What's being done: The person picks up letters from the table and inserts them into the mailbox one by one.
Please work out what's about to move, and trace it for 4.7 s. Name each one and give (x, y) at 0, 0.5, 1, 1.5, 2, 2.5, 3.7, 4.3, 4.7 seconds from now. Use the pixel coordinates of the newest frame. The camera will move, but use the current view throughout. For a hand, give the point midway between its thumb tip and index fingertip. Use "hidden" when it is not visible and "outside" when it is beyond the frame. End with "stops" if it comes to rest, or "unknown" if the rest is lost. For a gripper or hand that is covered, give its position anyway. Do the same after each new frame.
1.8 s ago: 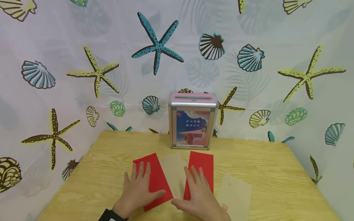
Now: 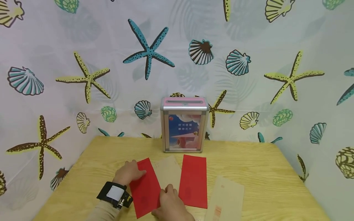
red envelope: (145, 188) (144, 188) (143, 189) (142, 185) (144, 176) (163, 148) (190, 128) (192, 92) (190, 78)
left hand: (142, 165) (142, 168) (140, 169) (140, 159) (140, 139) (159, 142) (178, 145) (176, 107) (180, 88)
right hand: (159, 199) (159, 199) (159, 201) (159, 200) (162, 198) (174, 173) (207, 134) (215, 94) (210, 75)

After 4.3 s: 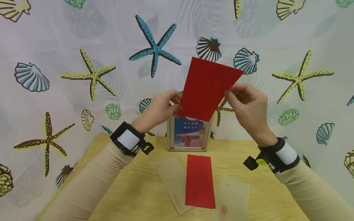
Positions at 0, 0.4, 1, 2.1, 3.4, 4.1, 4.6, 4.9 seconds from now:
red envelope: (205, 90) (201, 76) (194, 82) (196, 84) (192, 89) (191, 96) stops
left hand: (184, 105) (188, 86) (185, 86) (184, 89) (182, 82) (182, 95) (185, 98) (184, 98)
right hand: (226, 93) (221, 73) (209, 82) (209, 80) (205, 80) (201, 93) (200, 98) (198, 98)

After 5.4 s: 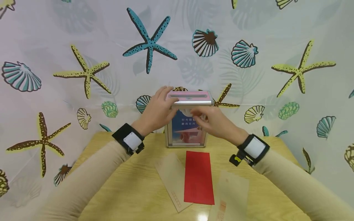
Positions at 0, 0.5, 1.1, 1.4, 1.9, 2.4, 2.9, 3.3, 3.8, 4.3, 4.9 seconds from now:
red envelope: (199, 177) (199, 177) (199, 177) (199, 177) (199, 177) (199, 177) (199, 177) (200, 178) (202, 177) (204, 173) (194, 157)
left hand: (178, 104) (174, 138) (188, 159) (194, 157) (198, 150) (195, 155) (193, 159) (193, 156) (197, 150) (199, 142) (188, 127)
right hand: (193, 116) (203, 157) (204, 184) (207, 183) (213, 177) (210, 190) (211, 198) (210, 199) (211, 199) (213, 195) (203, 178)

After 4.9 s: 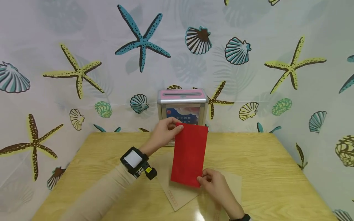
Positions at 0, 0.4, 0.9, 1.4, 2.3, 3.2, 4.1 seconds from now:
red envelope: (189, 155) (188, 133) (189, 113) (191, 101) (190, 67) (187, 74) (188, 78)
left hand: (183, 126) (180, 123) (180, 123) (181, 111) (180, 86) (177, 81) (176, 79)
right hand: (198, 176) (195, 157) (197, 137) (199, 122) (204, 84) (199, 81) (198, 90)

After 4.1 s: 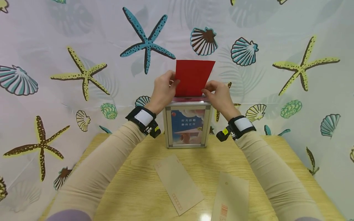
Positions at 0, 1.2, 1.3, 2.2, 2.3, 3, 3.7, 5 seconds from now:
red envelope: (193, 79) (190, 80) (190, 81) (187, 86) (187, 87) (188, 93) hidden hidden
left hand: (181, 81) (174, 74) (175, 73) (173, 81) (173, 81) (178, 90) (179, 106) (164, 160)
right hand: (203, 91) (204, 80) (204, 82) (201, 79) (201, 80) (200, 91) (203, 104) (204, 185)

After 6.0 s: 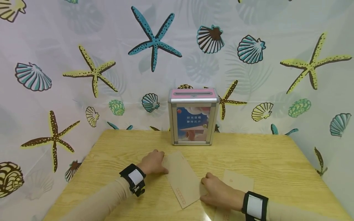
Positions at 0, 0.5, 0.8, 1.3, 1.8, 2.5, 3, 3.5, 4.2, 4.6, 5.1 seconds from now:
tan paper envelope: (183, 179) (183, 179) (182, 179) (183, 175) (184, 169) (188, 163) (194, 148) (200, 136) (193, 133) (194, 140) (191, 144)
left hand: (168, 161) (167, 161) (168, 160) (166, 157) (170, 144) (176, 141) (184, 154) (186, 157) (185, 158) (182, 161) (181, 168)
right hand: (201, 188) (202, 187) (201, 187) (200, 186) (203, 187) (204, 184) (205, 171) (208, 161) (211, 150) (210, 158) (209, 159)

